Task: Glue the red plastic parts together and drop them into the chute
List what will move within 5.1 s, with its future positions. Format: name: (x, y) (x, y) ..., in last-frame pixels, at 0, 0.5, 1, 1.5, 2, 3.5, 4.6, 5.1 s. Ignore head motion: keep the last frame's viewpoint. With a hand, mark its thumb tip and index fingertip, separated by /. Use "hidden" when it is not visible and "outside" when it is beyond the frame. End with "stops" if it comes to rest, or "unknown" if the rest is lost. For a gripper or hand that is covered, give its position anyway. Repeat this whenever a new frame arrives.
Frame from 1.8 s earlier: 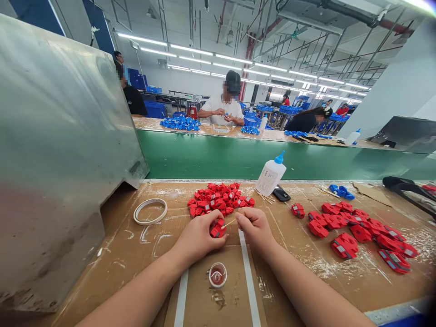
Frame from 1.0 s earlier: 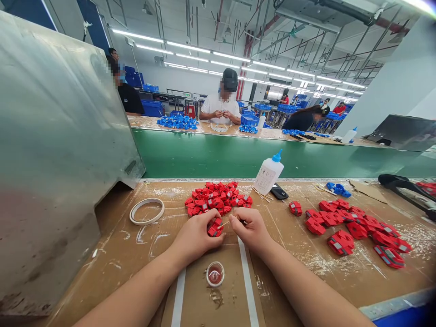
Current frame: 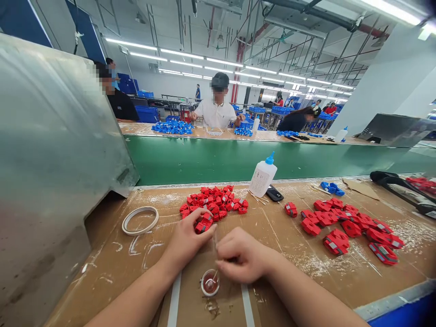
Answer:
red plastic toy body: (204, 223) (204, 222) (210, 224) (215, 228) (218, 235) (214, 225) (223, 234) hidden
small red plastic piece: hidden (243, 211) (231, 211) (231, 209) (220, 226) (215, 217) (217, 225) hidden
left hand: (214, 225)/(212, 218) (216, 222)/(209, 216) (222, 230)/(218, 220) (226, 239)/(220, 230) (224, 251)/(219, 242) (216, 218)/(220, 213) (227, 250)/(218, 226) outside
right hand: (217, 266)/(236, 264) (240, 217)/(244, 213) (231, 205)/(225, 206) (233, 208)/(232, 202) (221, 230)/(219, 222) (219, 222)/(216, 218) unknown

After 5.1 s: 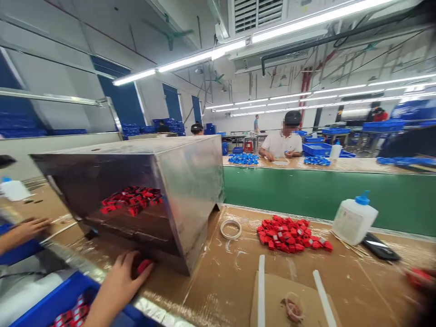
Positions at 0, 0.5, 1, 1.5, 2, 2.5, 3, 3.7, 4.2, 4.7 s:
thin wooden glue stick: hidden (296, 299) (297, 304) (304, 261) (295, 259) (292, 257) (296, 260) (297, 304) stops
red plastic toy body: (143, 267) (201, 274) (281, 249) (286, 258) (285, 259) (285, 261) (285, 259) (279, 247) (282, 249) (290, 261)
small red plastic piece: hidden hidden hidden hidden hidden hidden (331, 242) (329, 243) (331, 238) (302, 256)
red plastic toy body: (168, 278) (207, 294) hidden hidden hidden hidden hidden hidden hidden hidden
left hand: (151, 263)/(142, 256) (209, 249)/(219, 270) (293, 255)/(287, 247) (285, 266)/(291, 261) (285, 267)/(291, 263) (284, 267)/(290, 264) (285, 268)/(291, 263) (288, 253)/(283, 249) (293, 257)/(287, 246) (308, 288)/(298, 273)

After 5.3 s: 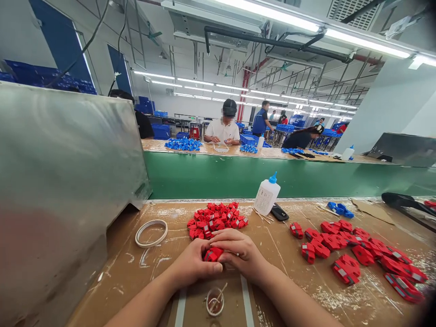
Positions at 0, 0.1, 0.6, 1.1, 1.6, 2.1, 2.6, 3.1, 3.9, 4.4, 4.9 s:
thin wooden glue stick: (221, 294) (221, 294) (221, 294) (221, 294) (221, 294) (218, 295) (226, 280) (220, 248) (222, 279) (222, 297) (218, 298)
red plastic toy body: (213, 254) (215, 250) (219, 252) (245, 234) hidden hidden hidden hidden hidden hidden hidden
small red plastic piece: (217, 249) (219, 245) (227, 246) (251, 231) hidden hidden hidden hidden hidden hidden hidden
red plastic toy body: hidden hidden (211, 270) (202, 258) (211, 244) (210, 242) (215, 250) (217, 252) (214, 249) (217, 246) (215, 244)
left hand: (226, 268)/(216, 267) (223, 258)/(217, 264) (222, 244)/(214, 263) (211, 236)/(218, 236) (216, 229)/(216, 225) (221, 244)/(219, 224) (227, 264)/(226, 238) (229, 268)/(228, 243) (226, 261)/(226, 236) (225, 259)/(224, 234) (225, 253)/(219, 236)
right hand: (219, 262)/(210, 248) (215, 271)/(210, 243) (208, 263)/(216, 250) (238, 239)/(245, 236) (285, 241)/(282, 226) (220, 297)/(240, 289) (228, 262)/(245, 270) (226, 239)/(239, 253) (227, 264)/(245, 271) (223, 295)/(243, 291) (247, 226)/(243, 217)

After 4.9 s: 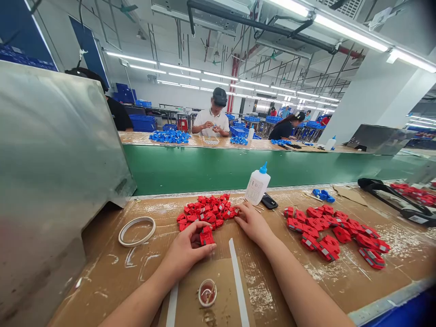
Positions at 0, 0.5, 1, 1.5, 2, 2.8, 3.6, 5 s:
red plastic toy body: (206, 237) (208, 233) (207, 235) (206, 235) (207, 241) (211, 230) (214, 231) (210, 248)
small red plastic piece: (236, 212) (230, 214) (229, 219) (226, 220) (214, 237) (214, 225) (219, 227) hidden
left hand: (217, 245)/(210, 229) (215, 242)/(211, 220) (217, 244)/(212, 224) (216, 242)/(212, 224) (221, 251)/(220, 234) (213, 233)/(214, 216) (213, 239)/(215, 222) (212, 246)/(211, 239)
right hand: (238, 216)/(234, 208) (233, 213)/(229, 207) (230, 217)/(227, 216) (229, 215)/(221, 214) (211, 242)/(210, 236) (214, 237)/(218, 236) (214, 239)/(225, 235) (203, 263)/(198, 236)

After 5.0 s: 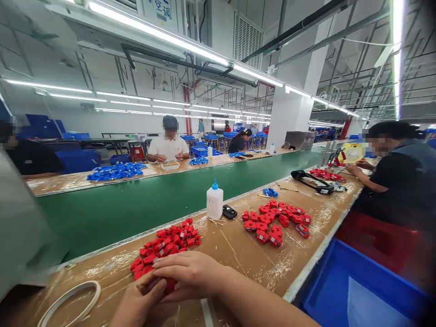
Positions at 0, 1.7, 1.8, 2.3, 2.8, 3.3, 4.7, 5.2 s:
thin wooden glue stick: hidden hidden hidden (173, 316) (170, 322) (174, 263) (169, 279) (166, 305)
red plastic toy body: hidden hidden hidden (147, 283) (158, 276) (165, 276) (165, 274) (155, 269)
right hand: (158, 304)/(151, 276) (166, 293)/(181, 285) (167, 312)/(184, 294) (174, 324)/(192, 303) (180, 320)/(192, 309) (185, 250)/(196, 263) (179, 270)/(195, 272) (175, 297)/(195, 284)

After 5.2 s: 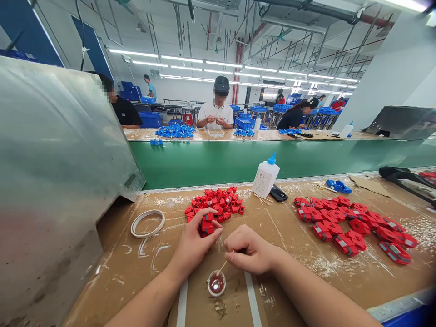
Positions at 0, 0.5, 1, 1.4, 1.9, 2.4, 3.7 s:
thin wooden glue stick: (222, 267) (226, 234) (219, 226) (221, 227) (219, 285) stops
red plastic toy body: (207, 223) (212, 230) (213, 231) (212, 231) (201, 222) (207, 224) (216, 228)
small red plastic piece: hidden hidden hidden hidden hidden (229, 218) (223, 224)
left hand: (221, 229)/(215, 214) (225, 235)/(221, 219) (226, 238)/(223, 221) (226, 238)/(223, 222) (217, 218)/(209, 212) (220, 223)/(213, 213) (213, 233)/(220, 213)
right hand: (226, 259)/(246, 256) (232, 226)/(245, 240) (227, 221)/(239, 236) (228, 223)/(242, 235) (219, 281)/(240, 274) (228, 224)/(228, 222) (217, 218)/(223, 229)

